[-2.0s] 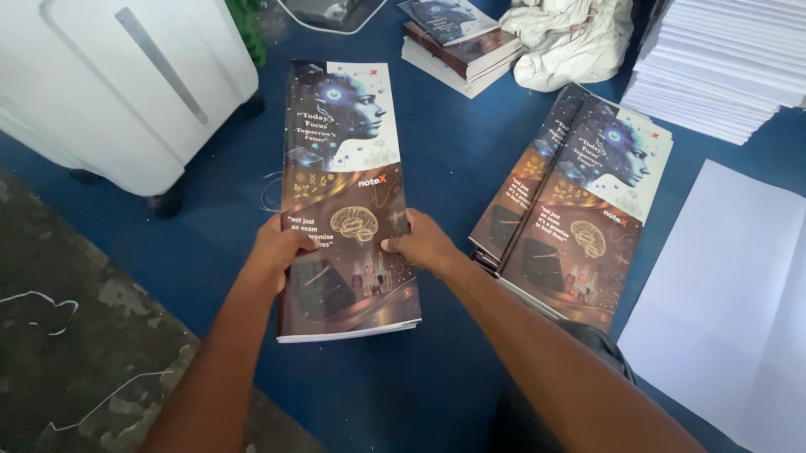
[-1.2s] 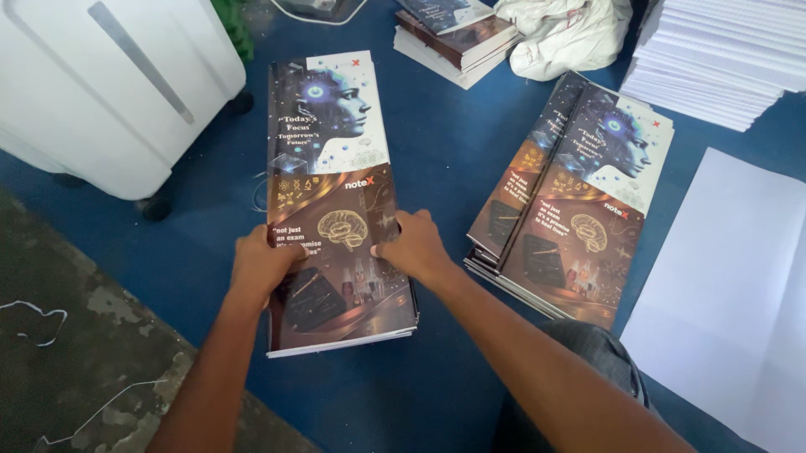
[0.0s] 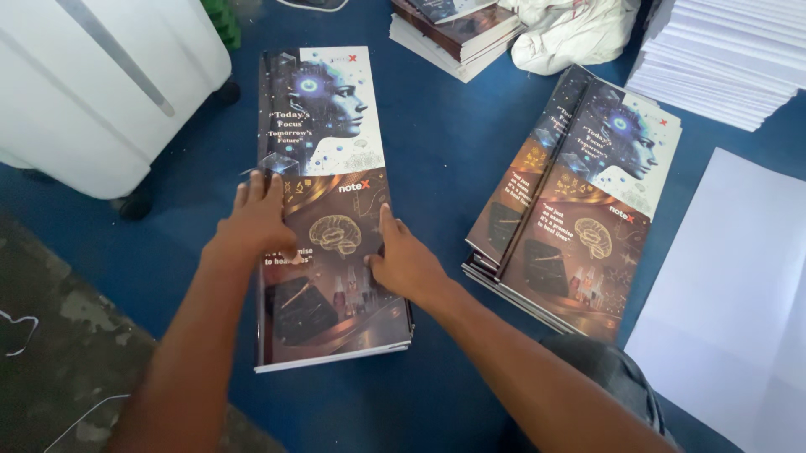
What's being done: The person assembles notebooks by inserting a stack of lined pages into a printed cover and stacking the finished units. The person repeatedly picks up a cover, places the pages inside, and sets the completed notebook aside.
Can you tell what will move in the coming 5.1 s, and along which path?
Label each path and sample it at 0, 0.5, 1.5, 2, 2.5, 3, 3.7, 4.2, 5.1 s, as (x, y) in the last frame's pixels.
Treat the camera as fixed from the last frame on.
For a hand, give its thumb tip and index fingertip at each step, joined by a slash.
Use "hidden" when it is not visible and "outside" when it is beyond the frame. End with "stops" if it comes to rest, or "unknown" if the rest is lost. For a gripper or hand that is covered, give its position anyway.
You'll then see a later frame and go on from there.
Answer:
notebook with printed cover: (325, 199) (323, 196) (325, 181) (325, 181) (325, 181) (325, 181) (325, 181) (325, 181) hidden
white index sheet: (739, 302) (739, 302) (739, 302) (739, 302) (739, 305) (759, 304) (785, 310) outside outside
bunch of open white sheets: (739, 306) (739, 306) (739, 306) (739, 306) (740, 311) (756, 309) (774, 313) (789, 315) outside
left hand: (293, 260)/(273, 178) (291, 258)/(276, 184) (532, 215)/(531, 178) (678, 321)/(648, 301) (656, 333)/(619, 296) (670, 329)/(628, 299) (689, 326)/(668, 329) (694, 329)/(667, 299) (708, 331)/(709, 312)
right hand: (368, 260)/(390, 203) (364, 257)/(383, 202) (682, 291)/(681, 268) (744, 420)/(756, 381) (749, 452)/(740, 393) (769, 435)/(759, 386) (767, 433)/(760, 387) (775, 432)/(772, 389) outside

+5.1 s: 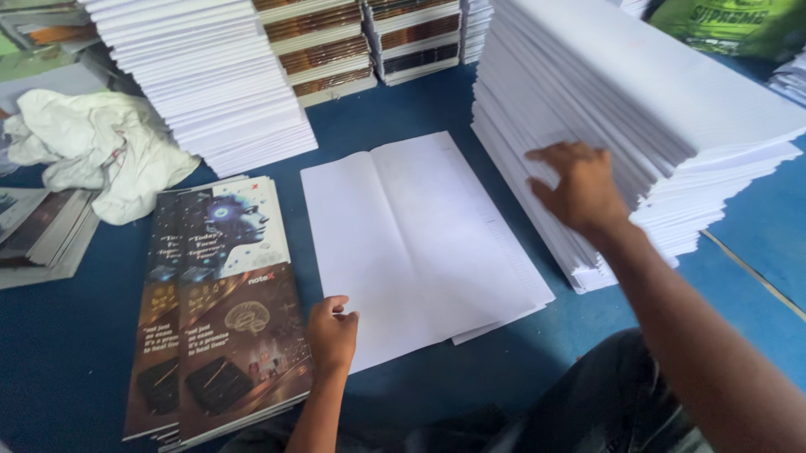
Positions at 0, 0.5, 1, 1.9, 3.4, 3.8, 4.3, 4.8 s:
folded bundle of lined pages: (642, 69) (642, 69) (648, 57) (645, 64) (600, 88) (558, 111) (498, 165) (466, 202)
left hand: (354, 314)/(345, 301) (375, 301)/(370, 288) (452, 259)/(449, 248) (600, 136)/(624, 148) (537, 146)/(537, 150) (481, 178)/(485, 175) (440, 248)/(434, 237) (370, 314)/(356, 310)
right hand: (531, 185)/(529, 157) (656, 132)/(677, 102) (666, 151)/(678, 128) (639, 133)/(637, 132) (676, 140)/(691, 175) (603, 144)/(584, 150) (516, 195)/(521, 181) (490, 224)/(495, 207)

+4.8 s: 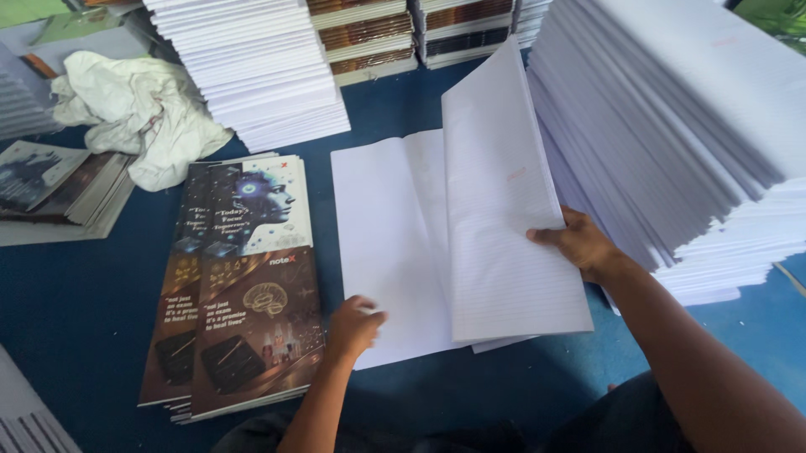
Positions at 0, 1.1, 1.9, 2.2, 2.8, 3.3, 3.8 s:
white index sheet: (422, 242) (414, 238) (412, 239) (415, 239) (436, 216) (470, 230) (457, 225)
folded bundle of lined pages: (506, 208) (494, 214) (491, 213) (491, 215) (495, 220) (523, 236) (509, 225)
left hand: (390, 312)/(376, 305) (355, 299)/(349, 302) (350, 289)/(341, 307) (361, 281)/(352, 299) (444, 252)/(447, 260) (421, 280)/(410, 263) (405, 268)/(402, 261)
right hand: (530, 234)/(537, 214) (519, 244)/(527, 223) (518, 244)/(525, 224) (515, 243)/(523, 223) (508, 245)/(514, 227) (506, 248)/(510, 238) (494, 244)/(495, 237)

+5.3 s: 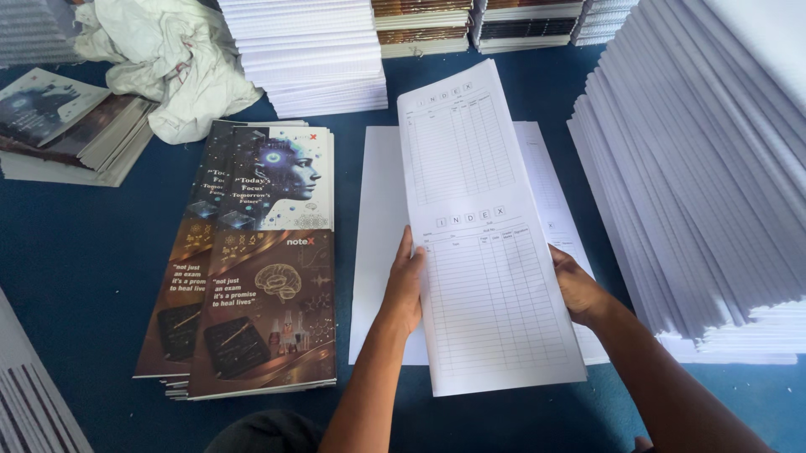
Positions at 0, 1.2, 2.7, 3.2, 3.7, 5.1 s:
white index sheet: (481, 230) (475, 227) (465, 254) (461, 251) (464, 250) (483, 236)
left hand: (426, 246)/(414, 228) (417, 244)/(427, 241) (427, 265)/(428, 272) (423, 260)/(430, 270) (424, 259)/(432, 268) (433, 268)/(442, 274)
right hand: (522, 261)/(515, 245) (518, 266)/(513, 246) (508, 260)/(500, 266) (510, 269)/(507, 267) (502, 287)/(495, 285) (506, 266)/(514, 255)

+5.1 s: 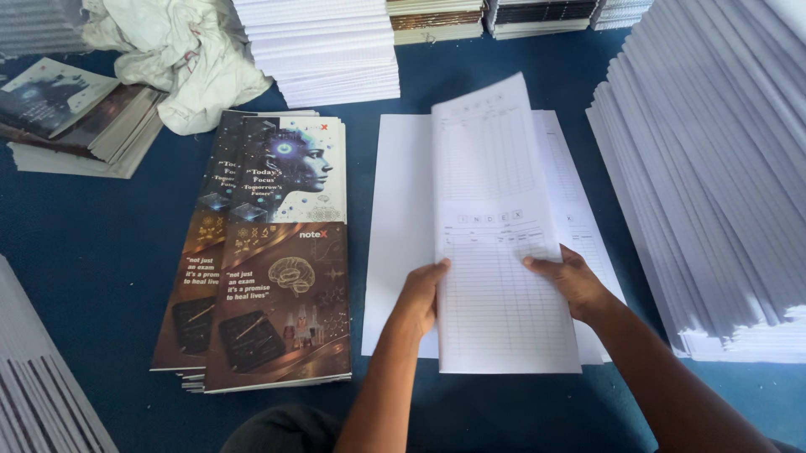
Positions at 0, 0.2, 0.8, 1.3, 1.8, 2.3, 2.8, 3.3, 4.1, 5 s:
white index sheet: (499, 230) (503, 239) (504, 231) (514, 240) (512, 240) (513, 241) (513, 241) (530, 231) (562, 213) (551, 240)
printed notebook cover: (285, 242) (285, 242) (285, 242) (285, 242) (287, 243) (288, 241) (279, 232) (352, 224) (449, 220) (486, 237)
left hand: (447, 263)/(456, 269) (464, 280)/(465, 278) (464, 280)/(464, 278) (358, 258)/(344, 252) (359, 285)/(314, 249) (357, 274)/(352, 256) (348, 276)/(331, 232) (405, 269)/(387, 216) (511, 266)/(488, 220) (455, 265)/(452, 265)
right hand: (522, 261)/(530, 251) (525, 268)/(536, 258) (524, 270)/(533, 253) (533, 279)/(540, 264) (531, 280)/(539, 268) (531, 279)/(537, 266) (533, 279)/(541, 265) (553, 266)/(562, 253) (584, 251)/(592, 234) (537, 267)/(533, 259)

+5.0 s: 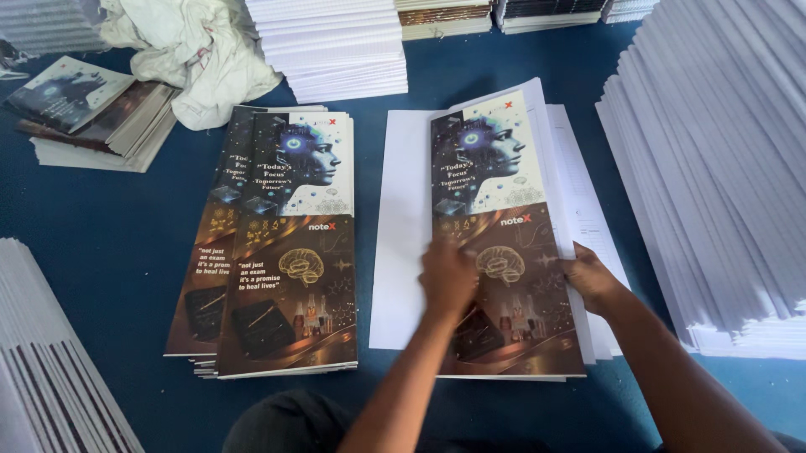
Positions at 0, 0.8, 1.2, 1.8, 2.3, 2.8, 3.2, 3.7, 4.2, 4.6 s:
white index sheet: (560, 233) (554, 206) (557, 208) hidden hidden hidden hidden hidden hidden hidden
printed notebook cover: (496, 229) (490, 219) (492, 216) (496, 214) (499, 210) (496, 209) (495, 215) (491, 222) (489, 227) (485, 232)
left hand: (465, 258)/(461, 257) (427, 240)/(425, 217) (427, 239)/(425, 217) (434, 240)/(432, 215) (439, 239)/(437, 214) (446, 237)/(437, 213) (445, 242)/(435, 216) (442, 245)/(435, 220) (440, 246)/(431, 222) (440, 247)/(428, 228)
right hand: (546, 260)/(542, 252) (548, 251)/(543, 247) (546, 254)/(541, 249) (548, 255)/(543, 250) (551, 262)/(546, 252) (547, 278)/(542, 257) (543, 263)/(534, 253) (544, 264)/(540, 246) (534, 242)/(526, 255) (526, 255)/(524, 259)

